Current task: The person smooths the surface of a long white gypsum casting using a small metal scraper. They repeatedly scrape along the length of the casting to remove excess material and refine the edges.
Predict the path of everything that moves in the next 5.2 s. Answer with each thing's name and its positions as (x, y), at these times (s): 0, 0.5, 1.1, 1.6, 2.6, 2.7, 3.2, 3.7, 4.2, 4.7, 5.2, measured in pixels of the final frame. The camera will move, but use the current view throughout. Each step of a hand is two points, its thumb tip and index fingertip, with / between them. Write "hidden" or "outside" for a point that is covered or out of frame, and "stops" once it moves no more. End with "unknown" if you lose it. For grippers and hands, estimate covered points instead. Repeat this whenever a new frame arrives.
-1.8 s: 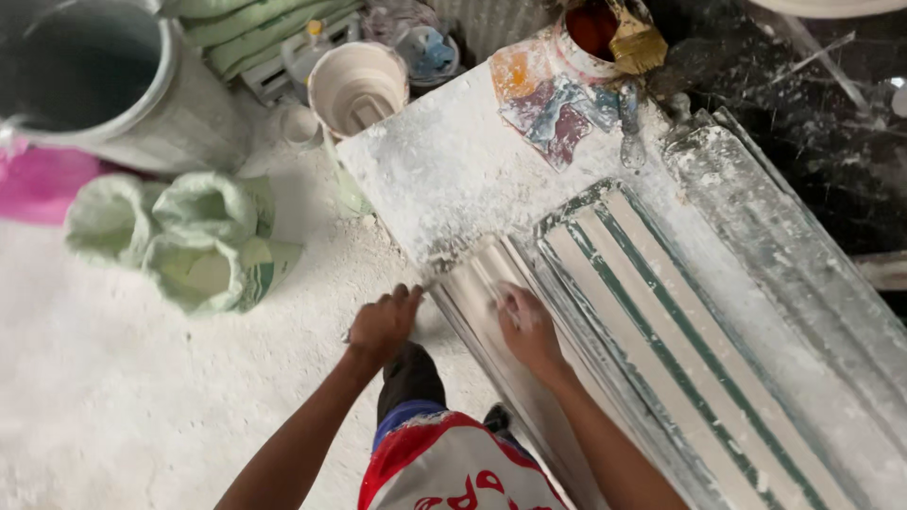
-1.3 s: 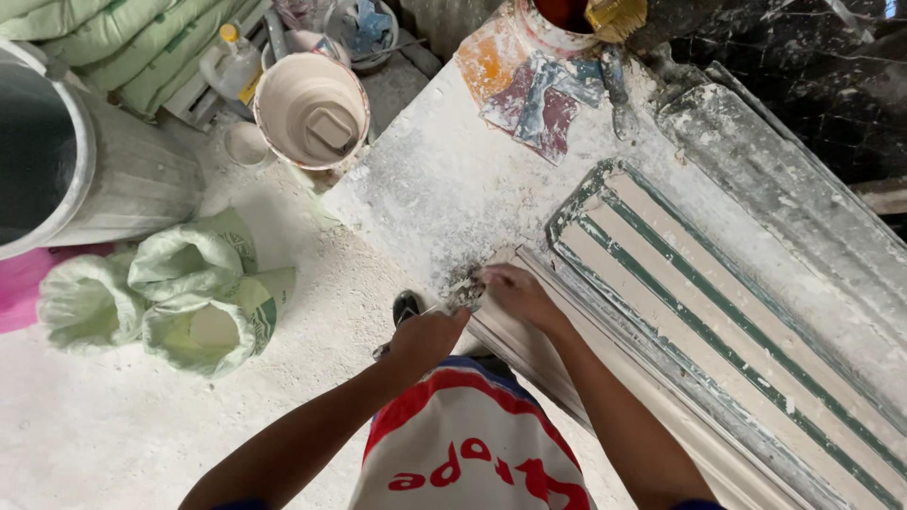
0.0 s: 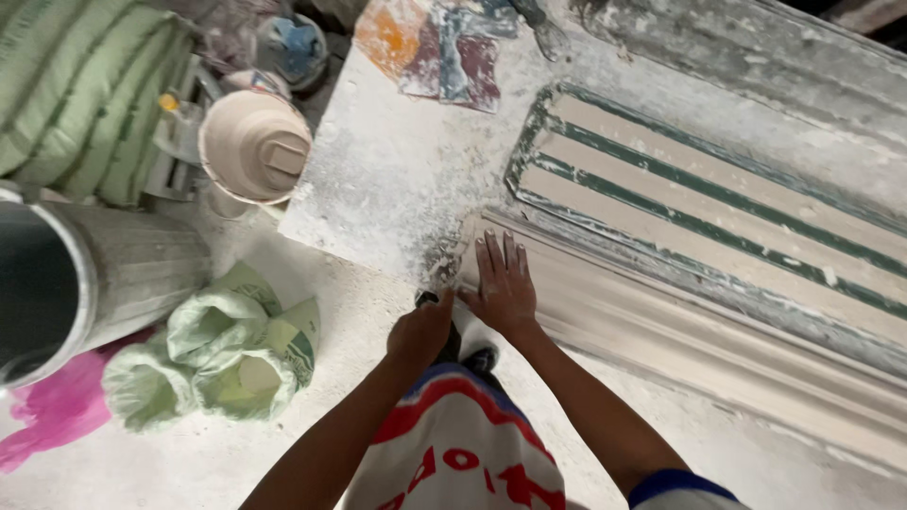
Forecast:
small metal scraper: (445, 276) (445, 277) (446, 284) (448, 281) (454, 272) (451, 273) (453, 281) (453, 283) (450, 280) (430, 290) (451, 293)
left hand: (440, 317)/(444, 291) (443, 308)/(441, 282) (445, 317)/(448, 297) (443, 309)/(444, 293) (451, 296)/(452, 287) (450, 299)/(451, 286) (450, 306)/(450, 290) (450, 302)/(451, 293) (454, 300)/(453, 290) (434, 309)/(420, 280) (445, 324)/(444, 299)
right hand: (459, 292)/(481, 240) (460, 290)/(482, 241) (466, 291)/(488, 245) (462, 291)/(489, 246) (468, 283)/(491, 244) (467, 284)/(491, 244) (471, 286)/(492, 245) (468, 286)/(490, 246) (470, 288)/(487, 246) (449, 283)/(453, 260) (472, 261)/(461, 262)

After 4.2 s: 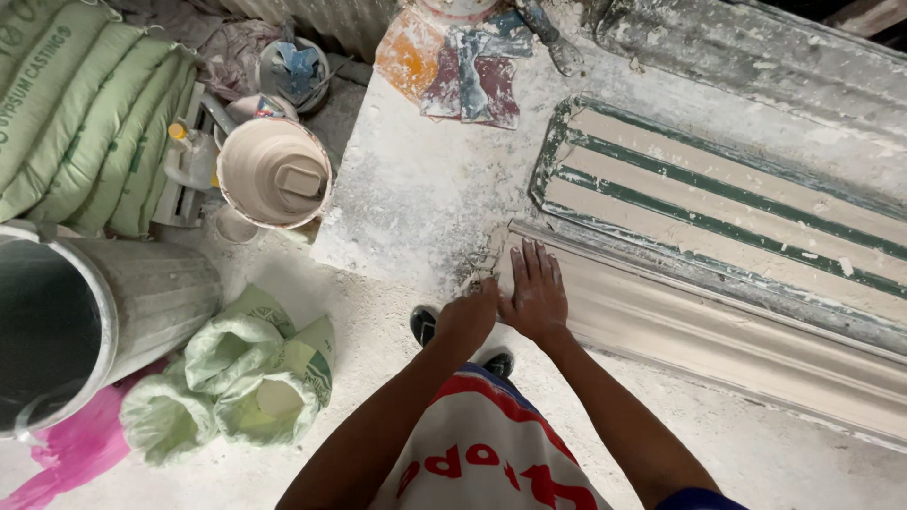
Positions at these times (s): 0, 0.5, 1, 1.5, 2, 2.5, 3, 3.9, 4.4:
small metal scraper: (482, 285) (461, 295) (481, 298) (491, 281) (474, 289) (506, 293) (514, 290) stops
left hand: (486, 304)/(484, 295) (467, 314)/(451, 287) (477, 328)/(475, 304) (488, 320)/(488, 301) (476, 314)/(464, 293) (494, 315)/(493, 302) (502, 314)/(503, 289) (503, 314)/(503, 301) (506, 310)/(506, 297)
right hand: (501, 292)/(517, 250) (482, 287)/(485, 265) (502, 265)/(491, 267) (506, 271)/(489, 259) (511, 266)/(504, 275) (540, 275)/(548, 284) (554, 276)/(555, 266) (545, 275)/(550, 274) (546, 276)/(550, 274)

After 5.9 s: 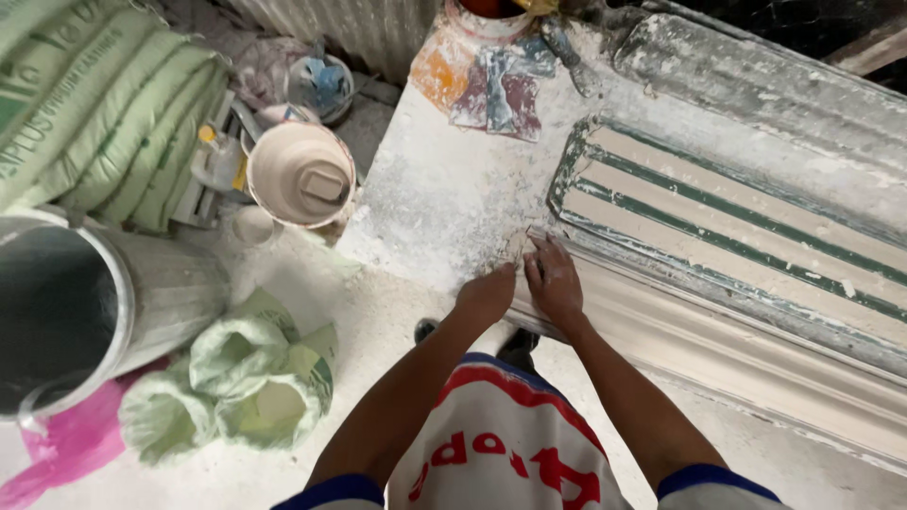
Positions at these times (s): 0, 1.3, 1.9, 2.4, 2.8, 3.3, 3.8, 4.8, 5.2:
small metal scraper: (513, 264) (514, 262) (499, 276) (500, 276) (514, 264) (512, 260) (527, 257) (501, 321) (527, 352)
left hand: (504, 287)/(505, 281) (501, 284)/(499, 276) (487, 295)/(482, 274) (485, 282)/(488, 268) (512, 275)/(504, 270) (501, 272)/(500, 260) (521, 266)/(509, 252) (502, 350)/(495, 325) (513, 382)/(514, 351)
right hand: (525, 261)/(530, 247) (526, 263)/(527, 256) (519, 275)/(523, 268) (524, 269)/(529, 272) (524, 270)/(526, 269) (530, 276)/(532, 274) (522, 276)/(524, 266) (613, 295)/(614, 286) (643, 377)/(637, 375)

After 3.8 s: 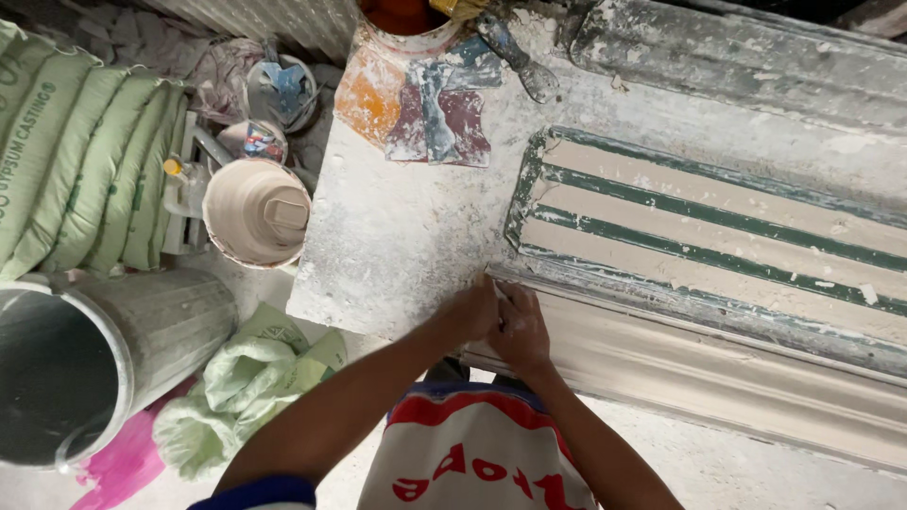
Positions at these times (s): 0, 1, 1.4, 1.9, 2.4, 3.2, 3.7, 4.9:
small metal scraper: (497, 289) (474, 367) (503, 400) (564, 389) (554, 362) (533, 353) (526, 343) (527, 382)
left hand: (491, 301)/(478, 285) (477, 401)/(469, 369) (490, 436)/(490, 399) (595, 463)/(565, 415) (634, 395)/(581, 379) (619, 387)/(555, 378) (587, 369)/(526, 367) (519, 424)/(506, 409)
right hand: (492, 314)/(494, 303) (591, 329)/(593, 316) (635, 404)/(630, 399) (571, 401)/(567, 391) (545, 370)/(557, 354) (531, 355)/(547, 350) (507, 347)/(534, 346) (734, 415)/(745, 394)

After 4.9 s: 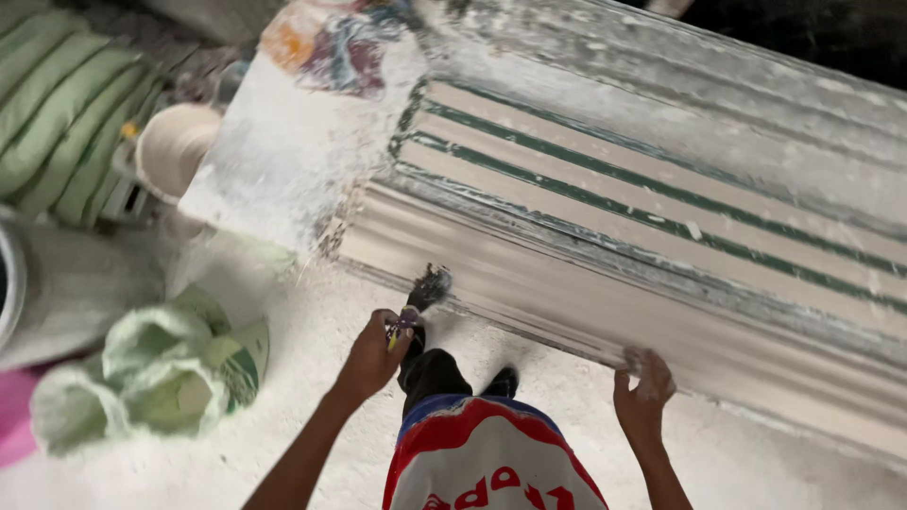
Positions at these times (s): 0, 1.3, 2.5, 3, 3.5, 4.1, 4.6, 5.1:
small metal scraper: (421, 297) (539, 345) (582, 356) (581, 349) (702, 415) (728, 428) (818, 460) (812, 454)
left hand: (407, 333)/(400, 322) (500, 348)/(518, 343) (550, 360)/(571, 354) (560, 361)/(583, 355) (669, 427)/(685, 417) (700, 435)/(709, 433) (783, 462)/(792, 452) (776, 465)/(787, 453)
right hand: (615, 366)/(627, 349) (594, 381)/(639, 388) (604, 388)/(640, 387) (726, 441)/(769, 441) (731, 457)/(773, 446) (791, 495)/(835, 484) outside outside

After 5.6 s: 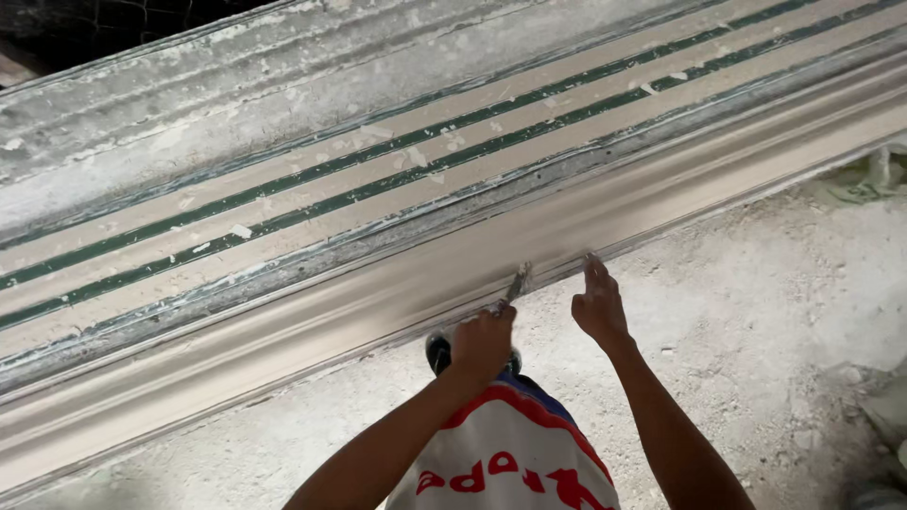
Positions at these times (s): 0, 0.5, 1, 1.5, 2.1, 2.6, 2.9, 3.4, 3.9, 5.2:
small metal scraper: (516, 286) (540, 279) (564, 268) (590, 259) (581, 267) (589, 268) (696, 221) (675, 235) (726, 219) (820, 180)
left hand: (494, 327)/(501, 308) (517, 315)/(522, 305) (538, 302)/(546, 286) (565, 298)/(568, 284) (573, 303)/(582, 280) (577, 304)/(584, 285) (681, 251)/(680, 244) (671, 258)/(669, 249) (719, 246)/(721, 235) (808, 210)/(809, 202)
right hand: (584, 295)/(591, 257) (583, 293)/(594, 259) (617, 277)/(620, 244) (664, 252)/(687, 216) (672, 256)/(685, 220) (679, 258)/(689, 225) (710, 237)/(728, 204) (771, 221)/(794, 186) (785, 219)/(793, 188) outside

